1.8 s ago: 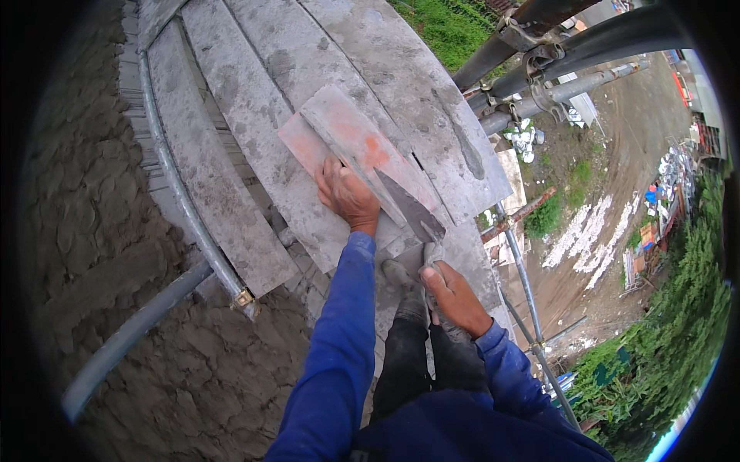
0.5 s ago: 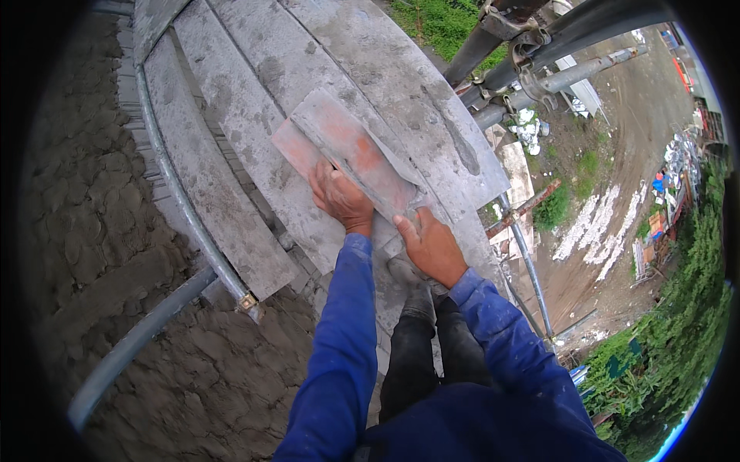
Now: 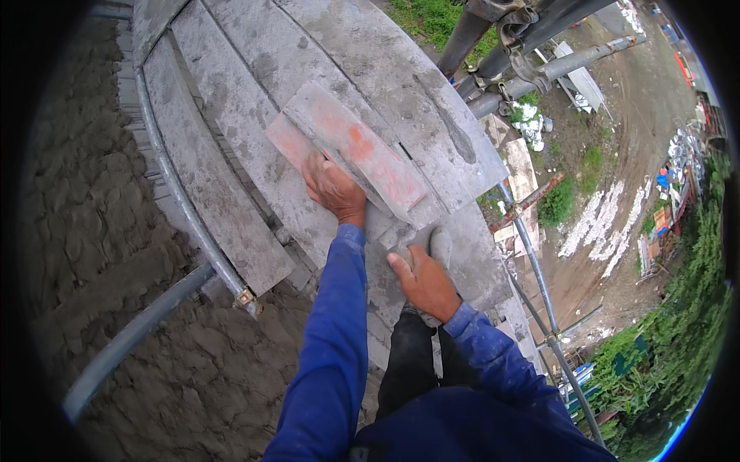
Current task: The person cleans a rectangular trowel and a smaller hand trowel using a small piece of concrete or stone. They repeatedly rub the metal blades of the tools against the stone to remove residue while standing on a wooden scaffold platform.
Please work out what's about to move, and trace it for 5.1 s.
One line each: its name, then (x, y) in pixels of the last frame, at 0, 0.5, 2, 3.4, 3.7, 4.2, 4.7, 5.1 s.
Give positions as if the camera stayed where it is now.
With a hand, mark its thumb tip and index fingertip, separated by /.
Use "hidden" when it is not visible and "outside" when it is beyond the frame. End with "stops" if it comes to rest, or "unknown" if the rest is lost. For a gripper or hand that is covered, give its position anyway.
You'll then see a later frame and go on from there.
pointed metal hand trowel: (385, 211) (391, 209) (370, 174) (345, 138) (350, 151) (328, 117) (328, 116) (316, 91)
left hand: (332, 161)/(318, 150) (331, 164)/(319, 153) (336, 164)/(325, 152) (347, 164)/(329, 153) (342, 164)/(325, 155) (357, 158)/(336, 148) (349, 161)/(329, 150) (350, 160)/(336, 147)
right hand: (394, 257)/(409, 256) (393, 247)/(412, 245) (377, 225)/(388, 224) (349, 176)/(373, 170) (356, 194)/(380, 184) (332, 151)/(357, 140) (335, 151)/(361, 139) (324, 123)/(346, 104)

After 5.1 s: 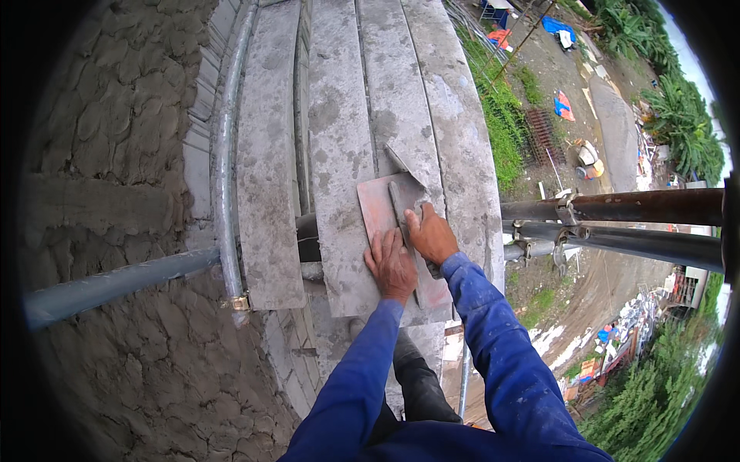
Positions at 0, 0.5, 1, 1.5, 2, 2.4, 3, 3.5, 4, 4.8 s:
pointed metal hand trowel: (414, 184) (415, 215) (416, 187) (436, 195) (405, 204) (404, 184) (412, 176) (407, 204) (418, 257) (421, 209)
right hand: (409, 215)/(425, 207) (414, 247)/(428, 245) (417, 227)/(432, 223) (437, 231)/(451, 229) (403, 240)/(419, 238) (402, 219)/(420, 216) (411, 212)/(428, 211) (412, 237)/(429, 234) (415, 294)/(430, 290) (416, 244)/(432, 243)

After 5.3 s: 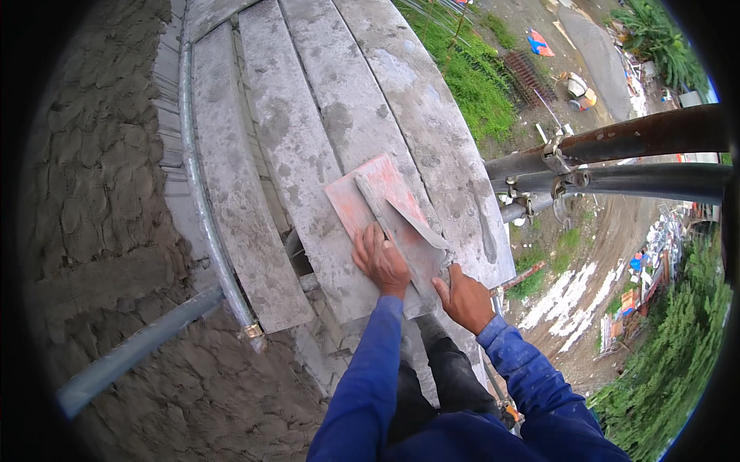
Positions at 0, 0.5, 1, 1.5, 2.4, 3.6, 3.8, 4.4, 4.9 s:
orange rectangular plastering float: (386, 226) (396, 225) (392, 230) (396, 228) (392, 230) (388, 229) (396, 228) (388, 236) (405, 226)
pointed metal hand trowel: (428, 240) (407, 173) (402, 204) (399, 184) (419, 238) (416, 245) (438, 212) (489, 296) (483, 273)
left hand: (389, 241)/(376, 225) (400, 239)/(387, 222) (396, 243)/(383, 225) (402, 238)/(389, 223) (397, 239)/(383, 224) (388, 241)/(378, 227) (397, 239)/(385, 225) (396, 256)/(384, 237) (387, 207)/(400, 195)
right hand: (433, 275)/(450, 265) (412, 215)/(432, 210) (405, 242)/(423, 237) (401, 222)/(420, 220) (421, 276)/(433, 273) (414, 285)/(434, 282) (439, 248)/(456, 245) (476, 343)/(478, 342) (471, 327)/(478, 314)

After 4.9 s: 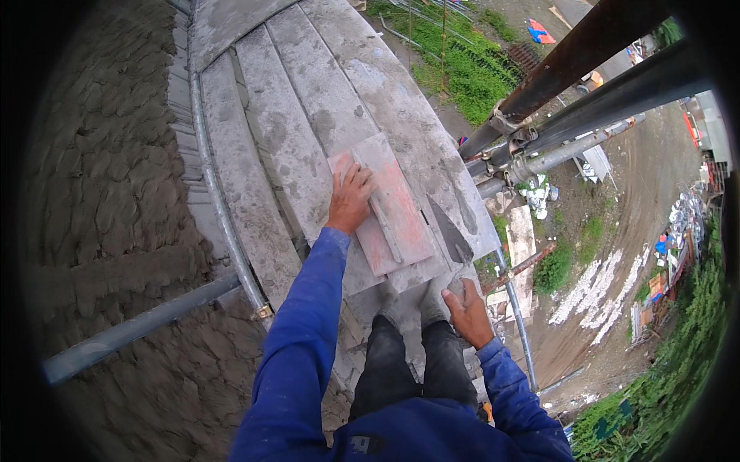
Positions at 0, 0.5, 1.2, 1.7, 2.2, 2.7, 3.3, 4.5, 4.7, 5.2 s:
pointed metal hand trowel: (454, 243) (402, 251) (395, 241) (393, 255) (395, 213) (391, 238) (378, 189) (372, 174) (380, 144) (379, 183)
left hand: (363, 193)/(373, 182) (366, 195)/(357, 182) (366, 199)/(358, 187) (363, 199)/(355, 185) (370, 198)/(362, 184) (364, 201)/(357, 187) (377, 204)/(365, 188) (377, 204)/(365, 187) (388, 205)/(375, 185) (377, 203)/(366, 187)
right hand: (446, 294)/(457, 284) (403, 288)/(410, 282) (392, 278)/(405, 278) (387, 286)/(403, 283) (390, 257)/(407, 255) (387, 268)/(403, 267) (371, 214)/(389, 218) (366, 204)/(384, 205) (375, 186)/(392, 187) (373, 207)/(392, 202)

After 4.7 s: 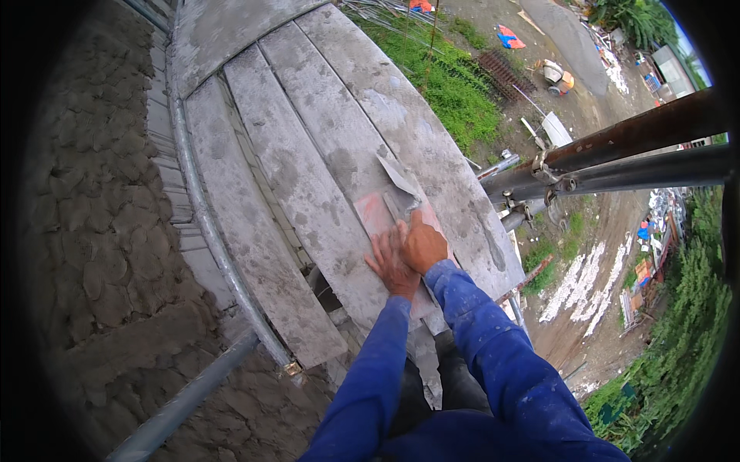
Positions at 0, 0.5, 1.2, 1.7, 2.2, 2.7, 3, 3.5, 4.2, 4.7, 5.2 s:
pointed metal hand trowel: (404, 188) (408, 231) (410, 208) (408, 187) (410, 200) (412, 214) (431, 216) (395, 199) (390, 173) (371, 195) (385, 187)
right hand: (403, 236)/(419, 233) (406, 258)/(421, 250) (411, 247)/(426, 243) (411, 226)/(425, 224) (412, 237)/(427, 233) (416, 244)/(431, 240) (426, 256)/(440, 254) (400, 236)/(415, 232) (407, 209)/(421, 201) (405, 214)/(414, 202) (411, 211)/(421, 200)

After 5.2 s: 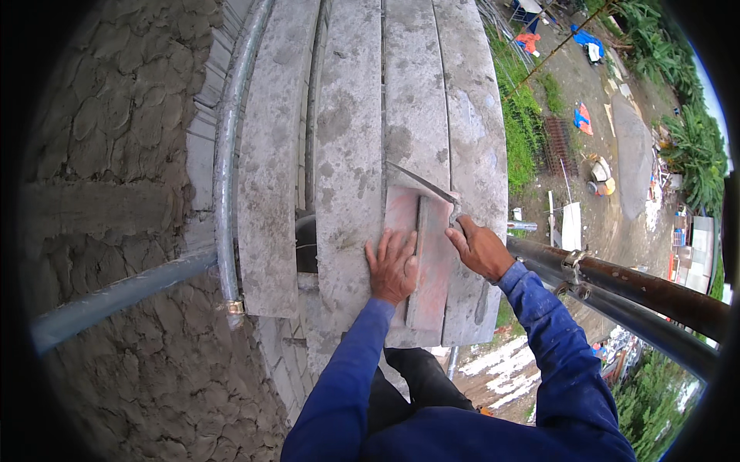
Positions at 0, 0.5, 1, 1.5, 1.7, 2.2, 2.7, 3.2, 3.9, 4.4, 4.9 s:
orange rectangular plastering float: (417, 259) (414, 255) (416, 252) (415, 251) (410, 250) (420, 255) (418, 259) (417, 242) (416, 240) (412, 239) (407, 237)
pointed metal hand trowel: (437, 193) (454, 230) (437, 247) (444, 207) (430, 252) (475, 196) (463, 312) (435, 298) (422, 279) (424, 289) (416, 294)
left hand: (412, 260)/(412, 236) (412, 260)/(411, 235) (413, 256)/(410, 232) (415, 254)/(412, 231) (409, 253)/(406, 230) (415, 254)/(410, 232) (427, 239)/(410, 207) (421, 215)/(408, 198) (412, 215)/(402, 197) (410, 214)/(401, 195) (407, 210)/(398, 192)
right hand: (448, 231)/(460, 225) (445, 275)/(447, 270) (421, 272)/(422, 278) (420, 246)/(429, 253) (410, 275)/(418, 279) (449, 229)/(456, 238) (423, 356)/(438, 344) (411, 348)/(421, 335) (406, 322)/(414, 318) (395, 332)/(406, 327) (397, 332)/(407, 327)

